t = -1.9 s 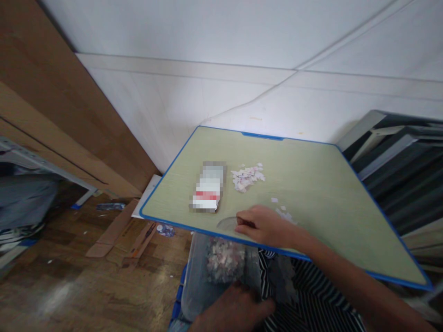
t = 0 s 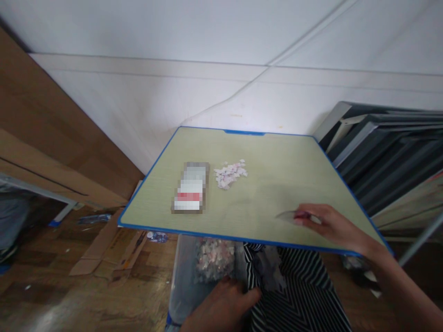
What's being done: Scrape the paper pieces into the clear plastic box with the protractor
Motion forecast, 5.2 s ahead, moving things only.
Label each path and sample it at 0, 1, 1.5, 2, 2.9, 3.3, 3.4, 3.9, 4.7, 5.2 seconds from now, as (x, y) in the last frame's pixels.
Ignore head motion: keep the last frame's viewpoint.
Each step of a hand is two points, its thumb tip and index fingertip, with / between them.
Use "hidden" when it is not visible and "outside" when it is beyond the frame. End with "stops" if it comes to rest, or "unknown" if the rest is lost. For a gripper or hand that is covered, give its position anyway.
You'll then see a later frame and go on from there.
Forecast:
clear plastic protractor: (289, 218) (248, 175) (248, 179) (231, 179) (251, 191) (256, 198) (257, 197) (259, 203) (257, 198) (256, 197)
large pile of torn paper pieces: (230, 173) (234, 188) (233, 186) (230, 188) (235, 188) stops
left hand: (241, 315)/(255, 302) (250, 312)/(254, 297) (255, 313)/(254, 301) unknown
right hand: (292, 216)/(298, 226) (249, 175)/(244, 178) (247, 177)/(245, 180) (232, 177)/(228, 180) (257, 193)/(254, 197) (261, 197)/(265, 204) (261, 197)/(266, 204) (260, 201)/(268, 207) (258, 197)/(267, 204) (259, 197)/(266, 203)

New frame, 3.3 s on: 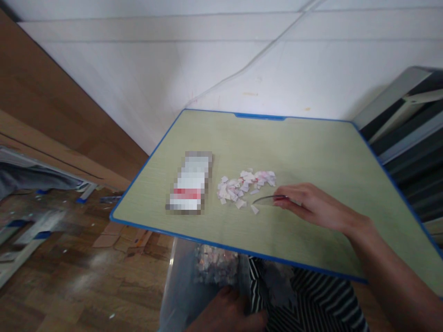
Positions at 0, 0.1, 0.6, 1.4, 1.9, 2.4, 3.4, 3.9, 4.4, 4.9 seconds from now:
clear plastic protractor: (268, 201) (269, 201) (271, 208) (269, 202) (268, 200) (270, 199) (272, 191) (274, 196) (276, 187) (274, 193)
left hand: (254, 321)/(260, 315) (253, 319)/(260, 314) (250, 326)/(261, 315) (249, 330)/(260, 316) (250, 327)/(260, 315) (248, 326)/(259, 314) (252, 320)/(260, 312) (252, 323)/(260, 313) stops
right hand: (275, 201)/(279, 209) (275, 202)/(281, 210) (273, 206)/(283, 214) (271, 201)/(281, 210) (272, 201)/(280, 209) (272, 197)/(282, 207) (274, 191)/(279, 200) (277, 192)/(285, 202) (278, 188)/(285, 196) (276, 191)/(286, 200)

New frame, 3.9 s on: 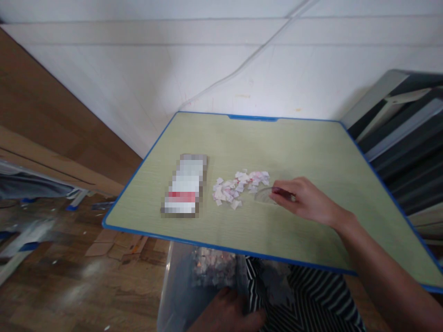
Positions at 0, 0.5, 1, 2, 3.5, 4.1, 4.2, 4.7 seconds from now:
clear plastic protractor: (269, 196) (270, 187) (269, 193) (268, 193) (276, 194) (276, 186) (279, 187) (269, 202)
left hand: (251, 323)/(259, 313) (250, 323)/(258, 312) (250, 324)/(258, 314) (248, 328)/(260, 314) (248, 331)/(259, 316) (248, 331)/(260, 317) outside/(260, 318) outside/(262, 317)
right hand: (271, 192)/(280, 201) (272, 187)/(279, 195) (270, 191)/(280, 199) (270, 191)/(277, 200) (279, 193)/(290, 201) (281, 185)/(289, 194) (282, 185)/(292, 194) (272, 202)/(284, 210)

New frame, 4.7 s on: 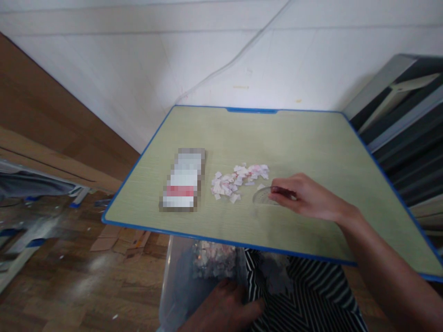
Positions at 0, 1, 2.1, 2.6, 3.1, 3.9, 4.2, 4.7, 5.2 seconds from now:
clear plastic protractor: (267, 196) (269, 186) (264, 180) (272, 182) (270, 176) (273, 178) (274, 178) (280, 193) (281, 175)
small cluster of white paper pieces: hidden hidden (259, 192) (259, 191) (266, 209) stops
right hand: (270, 195)/(282, 203) (269, 190)/(278, 198) (270, 180)/(276, 187) (272, 181)/(282, 189) (274, 178)/(283, 186) (275, 181)/(285, 189) (276, 179)/(289, 188) (281, 187)/(297, 195) (284, 176)/(297, 185)

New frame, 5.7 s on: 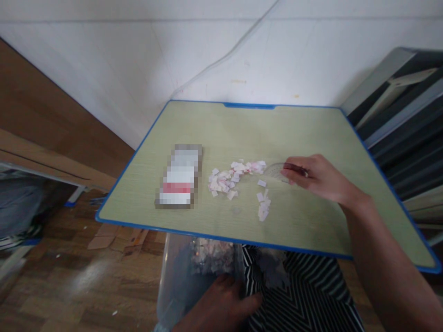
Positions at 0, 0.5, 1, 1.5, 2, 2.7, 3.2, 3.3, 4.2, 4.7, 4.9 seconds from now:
clear plastic protractor: (277, 172) (276, 175) (280, 181) (279, 174) (275, 173) (273, 174) (272, 174) (275, 177) (275, 181) (273, 184) (274, 179)

